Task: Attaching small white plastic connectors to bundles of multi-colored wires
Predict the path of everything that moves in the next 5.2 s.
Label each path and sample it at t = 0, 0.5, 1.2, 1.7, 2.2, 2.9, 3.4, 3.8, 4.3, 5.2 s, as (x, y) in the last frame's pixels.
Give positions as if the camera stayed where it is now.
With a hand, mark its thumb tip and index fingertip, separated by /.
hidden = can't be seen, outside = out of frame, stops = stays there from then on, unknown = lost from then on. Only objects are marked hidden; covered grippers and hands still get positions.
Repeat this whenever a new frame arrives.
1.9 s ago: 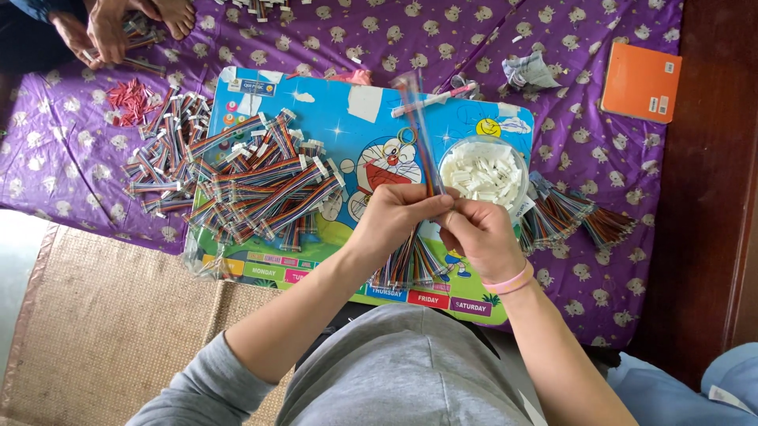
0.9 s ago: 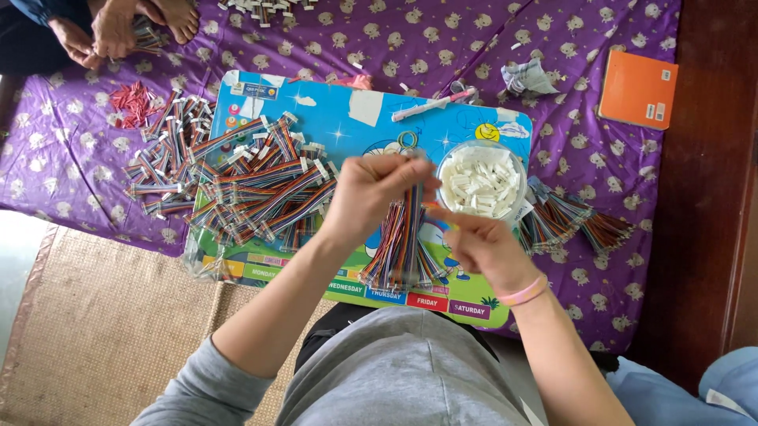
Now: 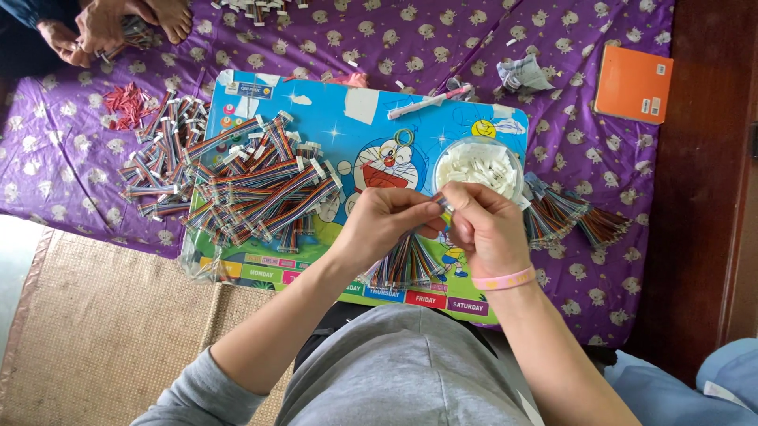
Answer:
multi-colored wire bundle: (400, 240) (392, 248) (378, 251) (379, 249) (381, 248) (377, 255) (378, 246) (378, 249) (372, 231) (282, 175)
left hand: (440, 208)/(444, 213) (437, 227)/(440, 233) (426, 246)/(429, 251) (427, 242)/(430, 249) (428, 243)/(433, 248) (425, 249)/(432, 252) (429, 241)/(433, 254) (427, 248)/(430, 262) (418, 227)/(426, 236) (399, 255)/(379, 263)
right hand: (450, 188)/(442, 187) (445, 229)/(433, 208) (455, 233)/(440, 222) (456, 236)/(442, 223) (458, 239)/(443, 226) (451, 242)/(441, 235) (439, 242)/(438, 234) (432, 247)/(431, 243) (435, 229)/(434, 223) (436, 239)/(433, 253)

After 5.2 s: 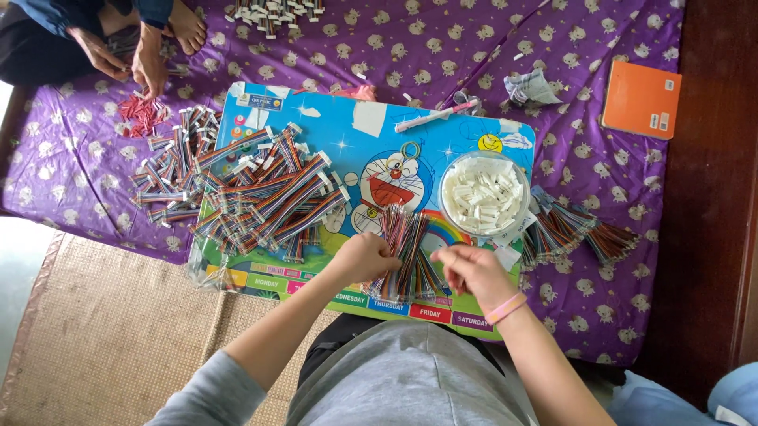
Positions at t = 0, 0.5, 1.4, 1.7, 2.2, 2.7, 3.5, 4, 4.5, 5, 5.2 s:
multi-colored wire bundle: (391, 246) (428, 206) (413, 218) (413, 222) (417, 277) (412, 281) (402, 270) (398, 283) (394, 285) (388, 286) (382, 281)
left hand: (404, 266)/(383, 274) (440, 253)/(438, 269) (400, 165)/(413, 171) (398, 168)/(411, 172) (459, 238)/(453, 248) (466, 243)/(461, 260) (443, 232)/(444, 243) (445, 261)/(449, 267) (440, 264)/(443, 271) (437, 277)/(442, 280) (432, 280)/(434, 284)
right hand: (441, 251)/(438, 265) (439, 267)/(430, 266) (439, 275)/(437, 282) (436, 279)/(424, 276) (451, 215)/(442, 217) (455, 217)/(448, 229) (464, 203)/(442, 210) (456, 246)/(447, 222) (448, 263)/(438, 249) (450, 271)/(440, 261) (458, 267)/(445, 257)

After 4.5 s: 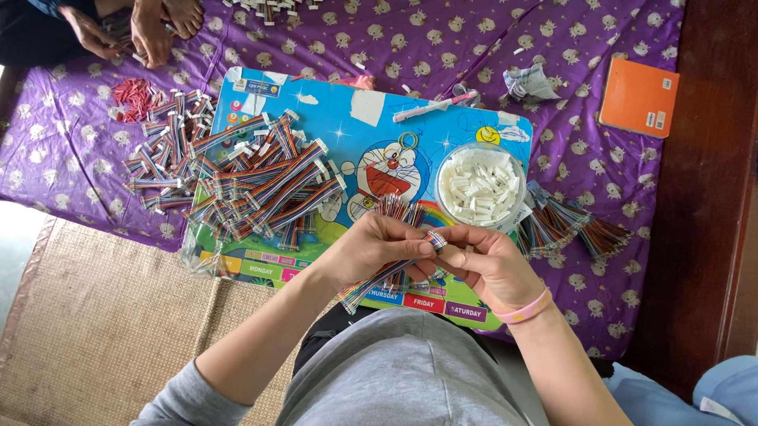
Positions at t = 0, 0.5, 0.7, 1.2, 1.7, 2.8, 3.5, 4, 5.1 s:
multi-colored wire bundle: (388, 272) (383, 273) (376, 267) (378, 260) (379, 263) (374, 256) (376, 243) (366, 236) (337, 172)
left hand: (435, 251)/(438, 258) (432, 264)/(437, 267) (427, 266)/(428, 271) (432, 259)/(434, 268) (432, 265)/(434, 273) (420, 258)/(421, 275) (429, 241)/(420, 241) (424, 243)/(420, 245) (401, 244)/(396, 259)
right hand: (443, 252)/(434, 238) (445, 259)/(435, 249) (453, 256)/(440, 246) (457, 253)/(442, 244) (456, 261)/(444, 253) (433, 259)/(430, 249) (447, 250)/(441, 237) (445, 246)/(440, 236) (414, 258)/(412, 277)

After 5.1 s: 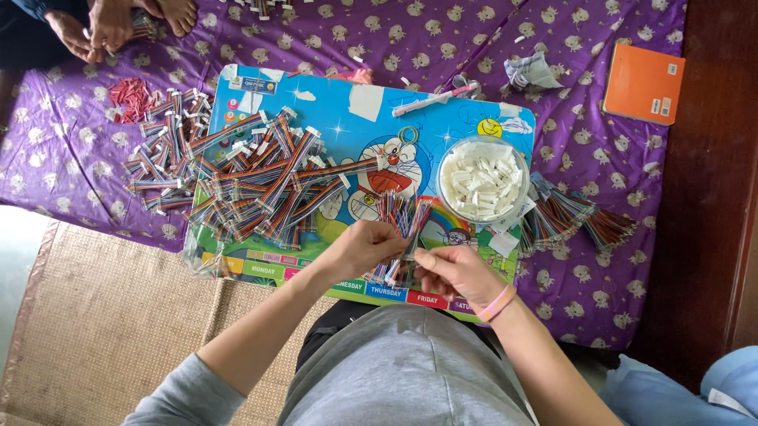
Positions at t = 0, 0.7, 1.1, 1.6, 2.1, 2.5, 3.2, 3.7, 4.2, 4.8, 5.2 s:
multi-colored wire bundle: (410, 240) (440, 237) (464, 215) (422, 193) (418, 189) (418, 190) (407, 268) (406, 276) (407, 268) (412, 275) (400, 269)
left hand: (403, 242)/(398, 257) (398, 217)/(412, 231) (408, 227)/(413, 230) (439, 238)/(439, 253) (435, 206)/(445, 204) (433, 201)/(444, 206) (439, 220)/(441, 231) (445, 237)/(430, 259) (441, 224)/(436, 239) (455, 234)/(452, 248) (451, 228)/(451, 240)
right hand: (416, 255)/(414, 275) (473, 261)/(468, 283) (478, 246)/(464, 262) (450, 244)/(444, 248) (444, 247)/(441, 252) (448, 252)/(446, 255) (443, 201)/(432, 209) (440, 202)/(431, 223) (455, 204)/(444, 217) (442, 211)/(430, 223) (450, 201)/(445, 235)

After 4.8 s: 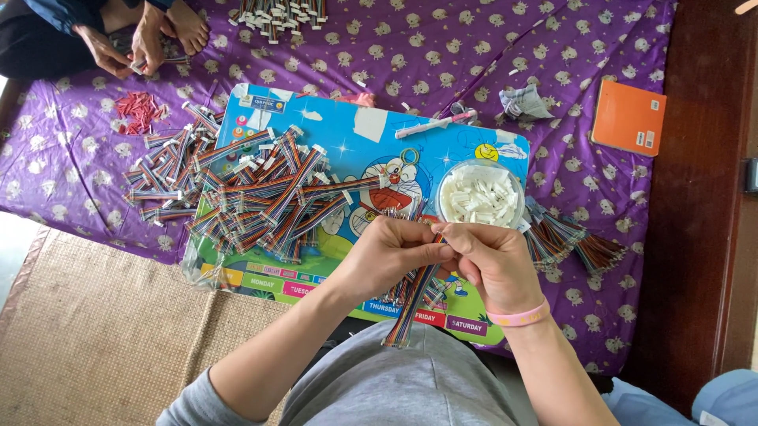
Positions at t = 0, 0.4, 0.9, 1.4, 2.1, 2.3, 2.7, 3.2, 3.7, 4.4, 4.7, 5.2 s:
multi-colored wire bundle: (417, 288) (407, 281) (412, 277) (392, 282) (388, 292) (391, 290) (381, 290) (378, 290) (377, 287) (376, 293) (378, 279) (382, 267)
left hand: (459, 249)/(456, 263) (455, 244)/(454, 255) (455, 241)/(457, 250) (442, 254)/(441, 260) (438, 280)/(440, 286) (443, 283)/(445, 286) (433, 284)/(437, 287) (432, 282)/(435, 287) (433, 276)/(435, 283) (434, 276)/(438, 286) (420, 276)/(426, 290) (433, 260)/(429, 281)
right hand: (447, 227)/(435, 238) (454, 218)/(449, 250) (453, 216)/(465, 268) (452, 250)/(446, 209) (445, 269)/(432, 259) (448, 274)/(436, 253) (463, 272)/(448, 261) (459, 273)/(444, 262) (455, 270)/(445, 262) (441, 274)/(438, 267) (438, 274)/(431, 268) (449, 267)/(443, 258)

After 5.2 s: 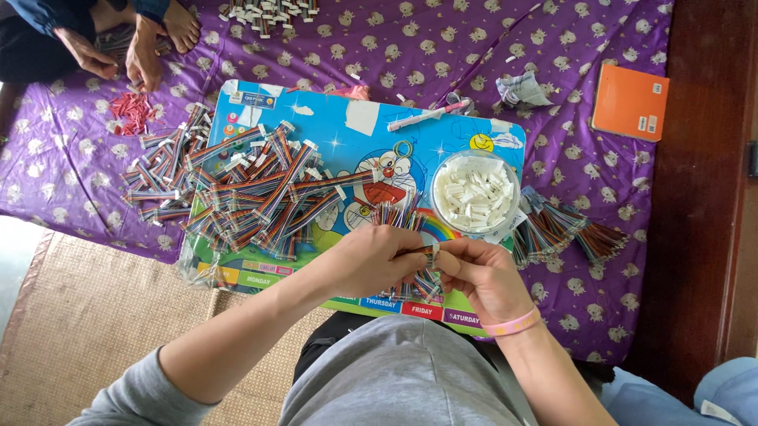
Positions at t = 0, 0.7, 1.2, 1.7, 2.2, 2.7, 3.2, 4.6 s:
multi-colored wire bundle: (370, 263) (292, 206) (311, 202) stops
multi-colored wire bundle: hidden hidden (407, 243) (422, 232) (412, 221) (421, 178) (408, 187) (409, 269)
handful of white plastic connectors: hidden hidden hidden (504, 185) (470, 223) hidden hidden hidden
left hand: (423, 254)/(420, 275) (327, 194)/(324, 175) (406, 271)/(414, 274) (418, 233)/(422, 230) (413, 215)/(412, 219) (428, 225)/(425, 212) (429, 217)/(437, 224) (449, 234)/(449, 244)
right hand: (443, 260)/(437, 251) (462, 201)/(468, 188) (450, 199)/(455, 194) (510, 150)/(499, 166) (460, 196)/(445, 210) (440, 237)/(432, 240) (424, 248)/(424, 251) (445, 217)/(440, 224)

